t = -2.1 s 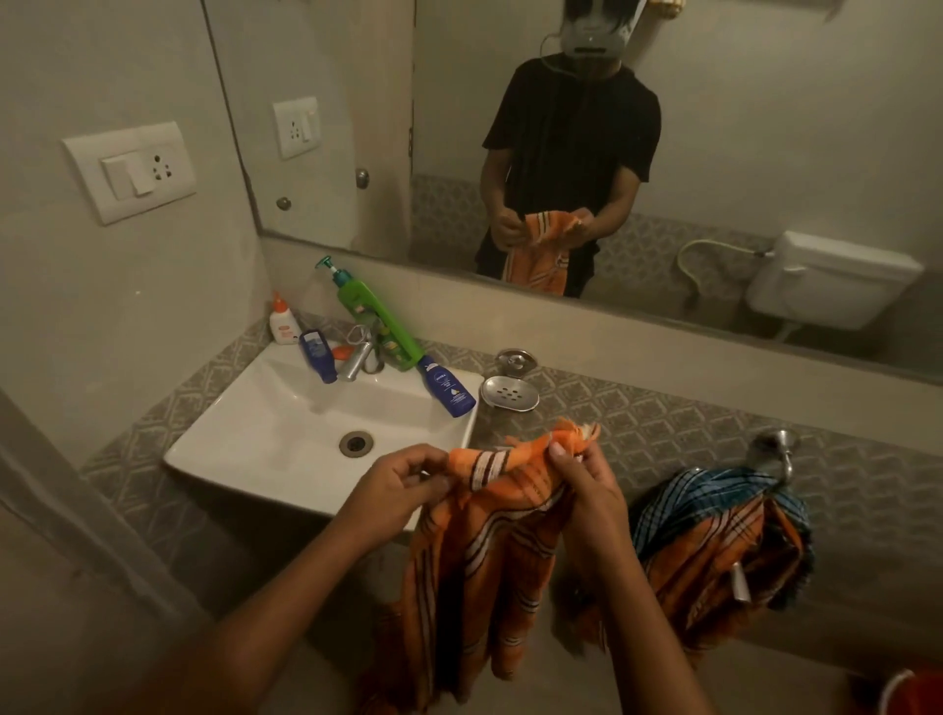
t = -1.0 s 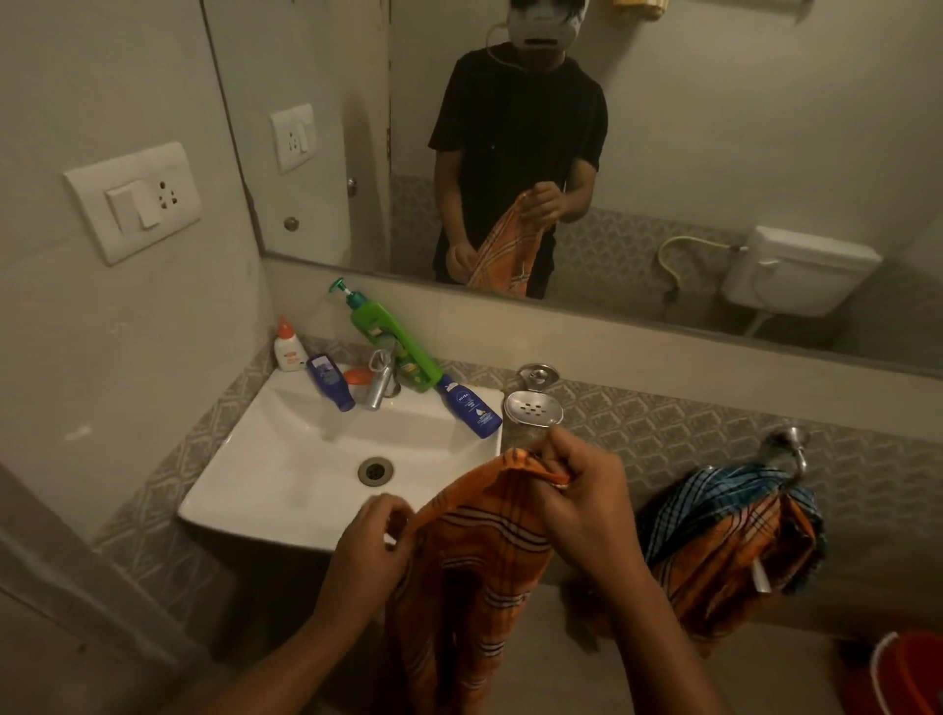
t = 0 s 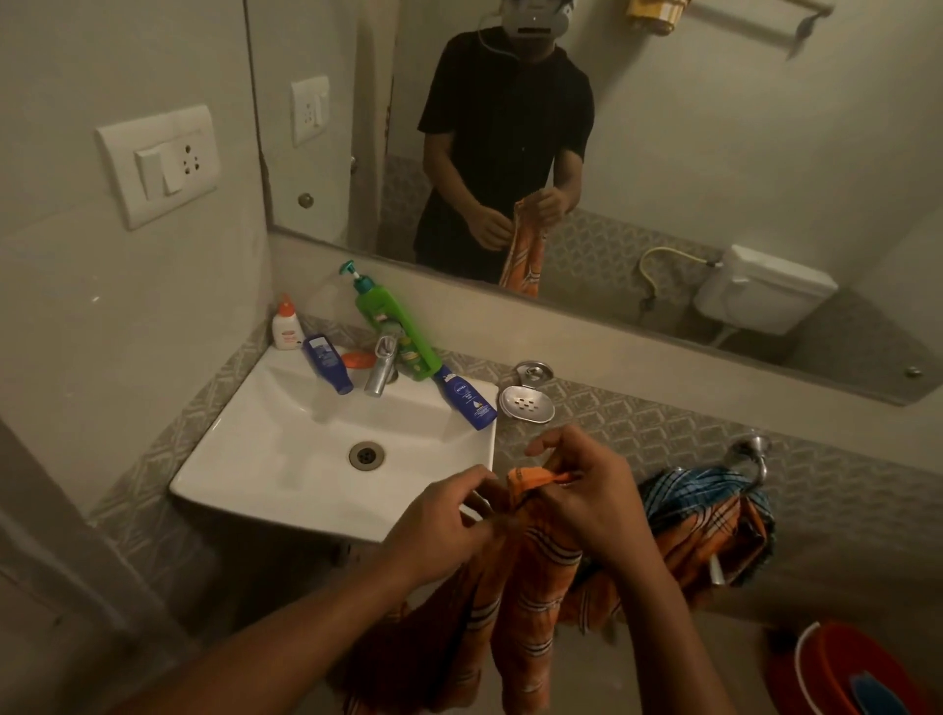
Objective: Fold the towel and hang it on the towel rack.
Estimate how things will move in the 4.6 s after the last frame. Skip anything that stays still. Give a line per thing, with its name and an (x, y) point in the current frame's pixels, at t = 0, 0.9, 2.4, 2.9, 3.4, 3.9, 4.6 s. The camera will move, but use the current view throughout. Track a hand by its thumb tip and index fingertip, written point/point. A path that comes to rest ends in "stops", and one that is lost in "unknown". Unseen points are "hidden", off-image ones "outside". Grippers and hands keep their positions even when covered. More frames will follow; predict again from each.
orange plaid towel: (494, 604) (541, 583) (490, 639) (474, 656) (534, 621) (490, 601) (439, 618)
left hand: (516, 517)/(510, 503) (398, 540)/(399, 541) (404, 562)/(423, 567) (442, 560)/(425, 569) (463, 565)/(443, 565) (368, 575)/(354, 567) (263, 575)/(252, 594)
right hand: (520, 481)/(529, 464) (773, 463)/(756, 467) (547, 585)/(567, 538) (495, 548)/(520, 562) (620, 522)/(647, 560) (627, 514)/(637, 551) (574, 538)/(563, 571)

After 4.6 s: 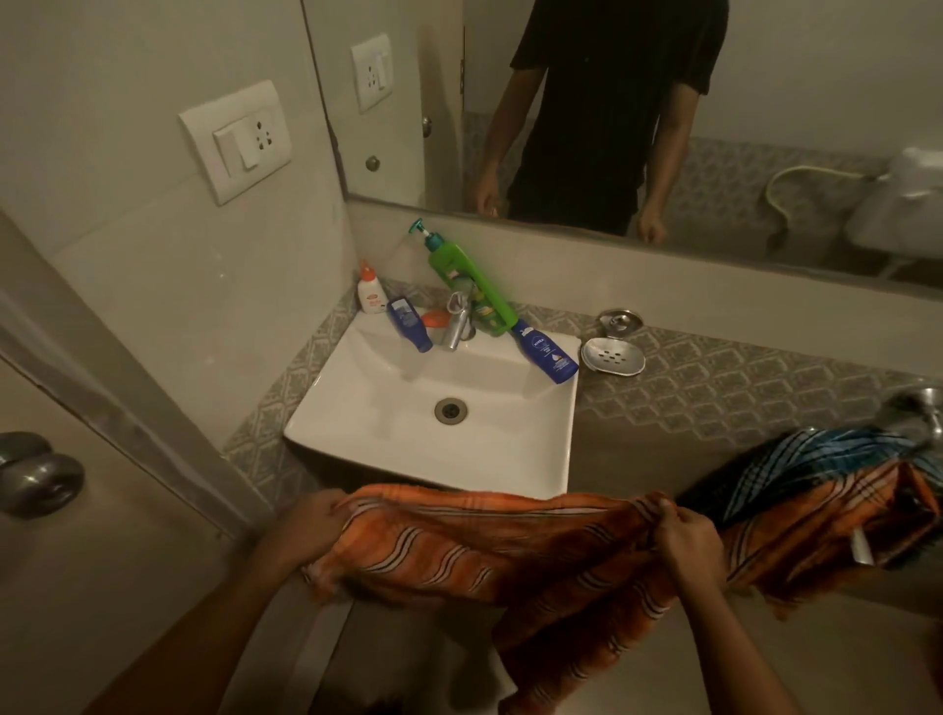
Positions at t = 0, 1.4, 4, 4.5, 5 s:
orange plaid towel: (516, 560) (428, 664) (295, 462) (456, 552) (509, 576)
left hand: (357, 508)/(349, 523) (451, 566)/(462, 575) unknown
right hand: (662, 493)/(650, 527) (456, 584)/(455, 572) (497, 631)/(482, 595) (677, 633)/(669, 607) (768, 602)/(774, 609)

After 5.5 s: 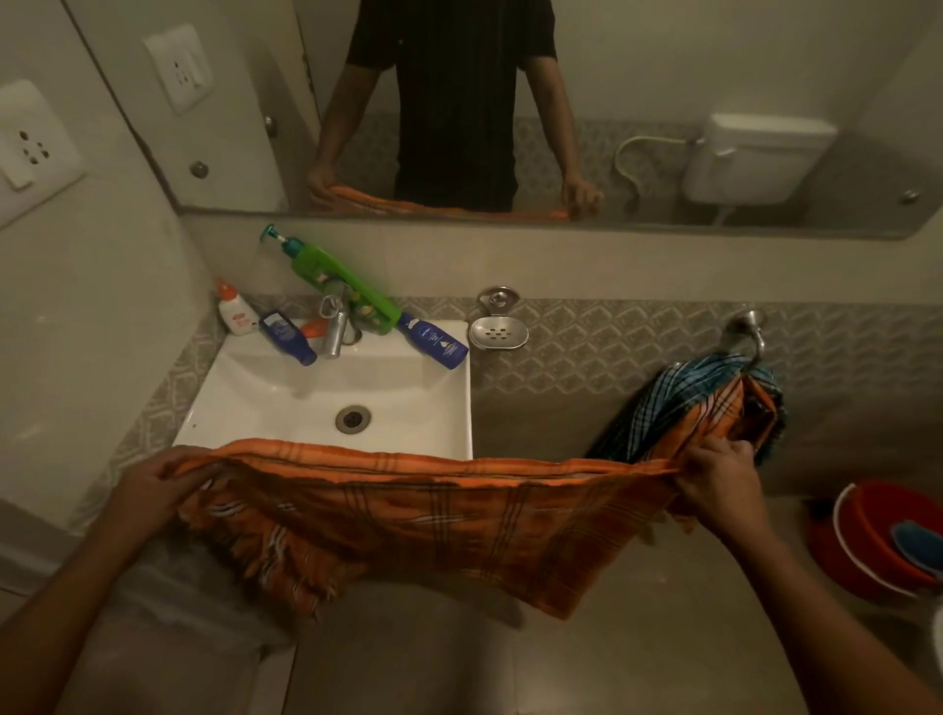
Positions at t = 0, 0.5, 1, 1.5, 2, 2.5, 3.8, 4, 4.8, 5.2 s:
orange plaid towel: (435, 516) (440, 500) (397, 571) (325, 662) (387, 692) outside (486, 608) (463, 613) (373, 609) (364, 685)
left hand: (214, 476)/(216, 466) (186, 451)/(182, 452) (91, 480)/(87, 480) outside/(6, 499) unknown
right hand: (676, 482)/(680, 478) (650, 456)/(668, 470) (594, 484)/(594, 499) (610, 591)/(627, 591) unknown

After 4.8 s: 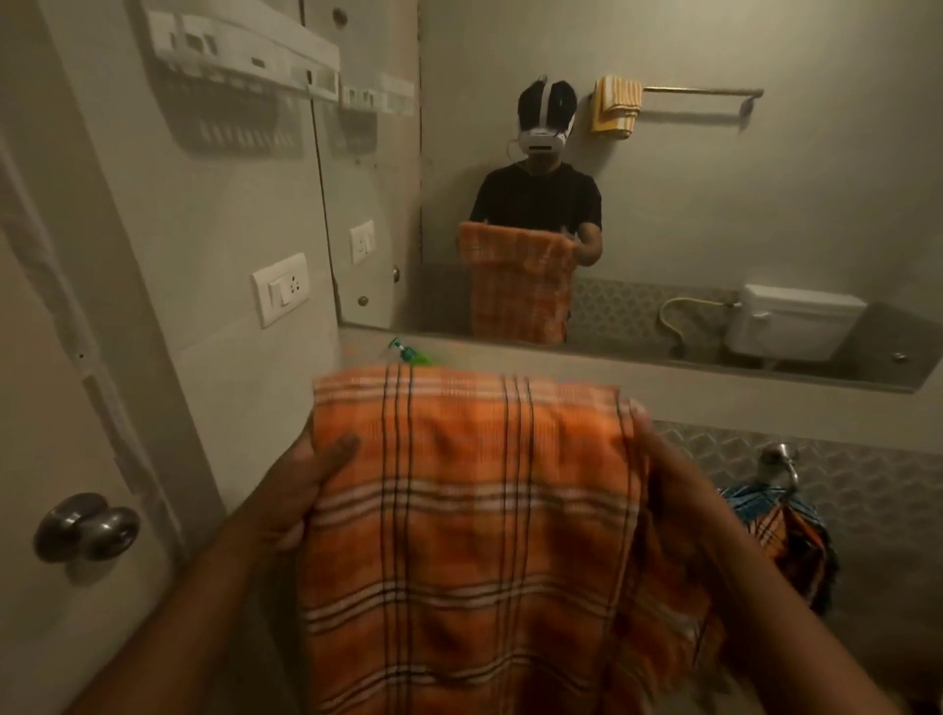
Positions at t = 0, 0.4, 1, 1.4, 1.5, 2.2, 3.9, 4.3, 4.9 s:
orange plaid towel: (479, 538) (448, 637) (464, 665) (482, 621) (487, 614) (555, 571) hidden hidden (559, 464)
left hand: (378, 448)/(373, 410) (374, 545)/(370, 520) (380, 606)/(360, 526) (372, 580)/(390, 532) (379, 561)/(395, 520) (445, 506)/(451, 479) unknown
right hand: (620, 420)/(588, 418) (554, 579)/(541, 559) (577, 596)/(589, 554) (599, 607)/(588, 542) (606, 586)/(598, 541) (667, 503)/(666, 491) unknown

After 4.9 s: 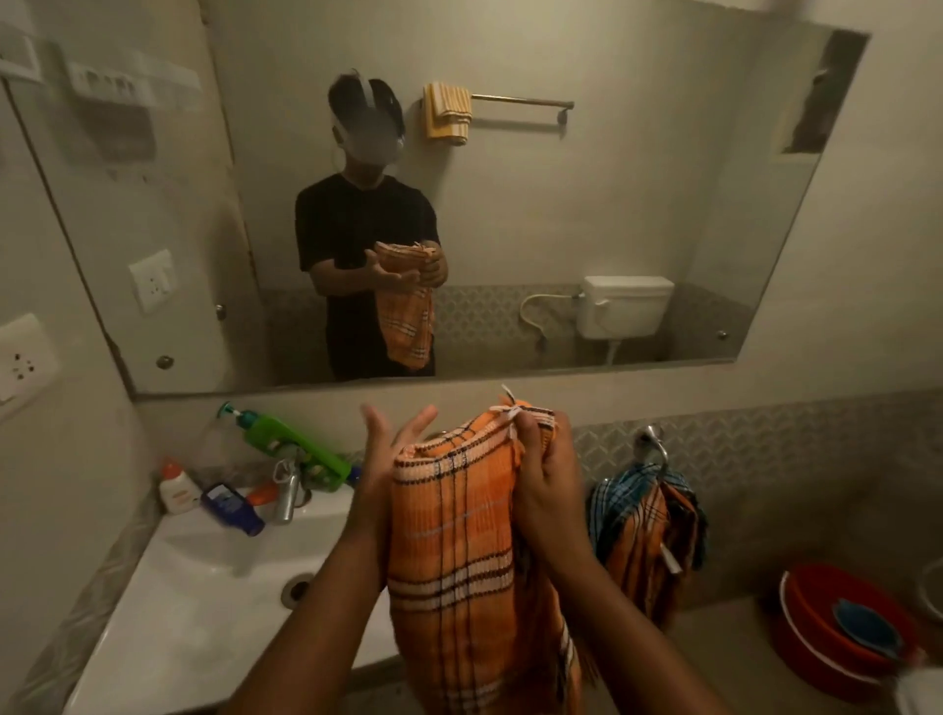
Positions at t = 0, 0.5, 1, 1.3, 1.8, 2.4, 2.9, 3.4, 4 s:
orange plaid towel: (469, 560) (559, 596) (856, 610) outside hidden hidden hidden hidden hidden
left hand: (367, 408)/(434, 414) (529, 448)/(545, 474) (846, 533)/(800, 517) outside unknown
right hand: (526, 418)/(511, 424) (593, 519)/(604, 492) (942, 529)/(942, 505) outside unknown

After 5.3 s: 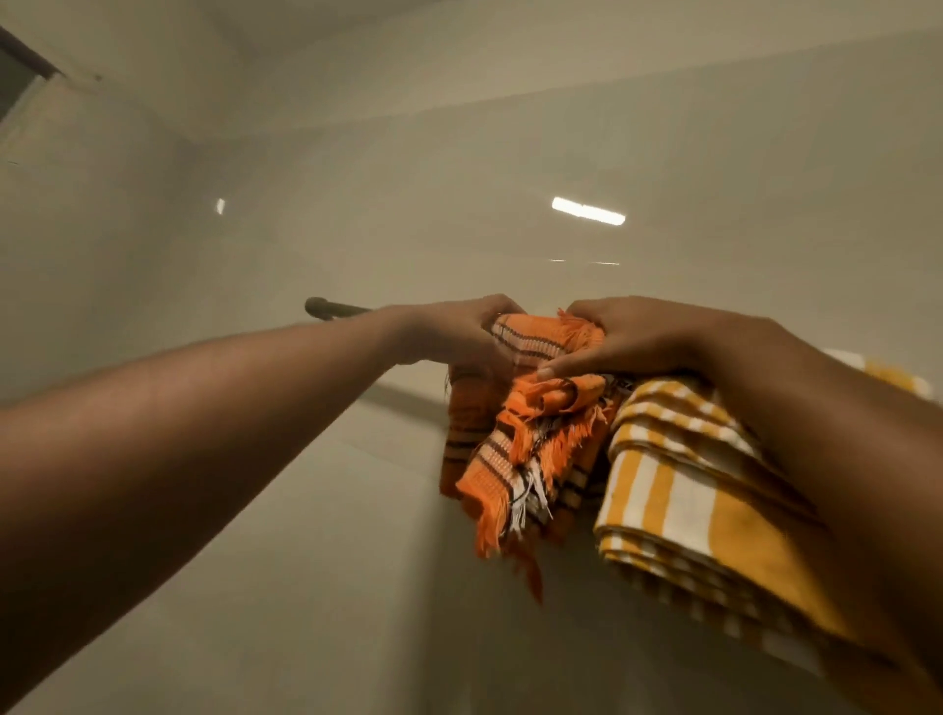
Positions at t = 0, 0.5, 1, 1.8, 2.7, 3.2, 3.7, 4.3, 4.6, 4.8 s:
left hand: (516, 378)/(525, 326) (485, 411)/(515, 313) (223, 646)/(262, 537) unknown
right hand: (539, 370)/(549, 336) (545, 391)/(574, 322) (292, 577)/(295, 550) unknown

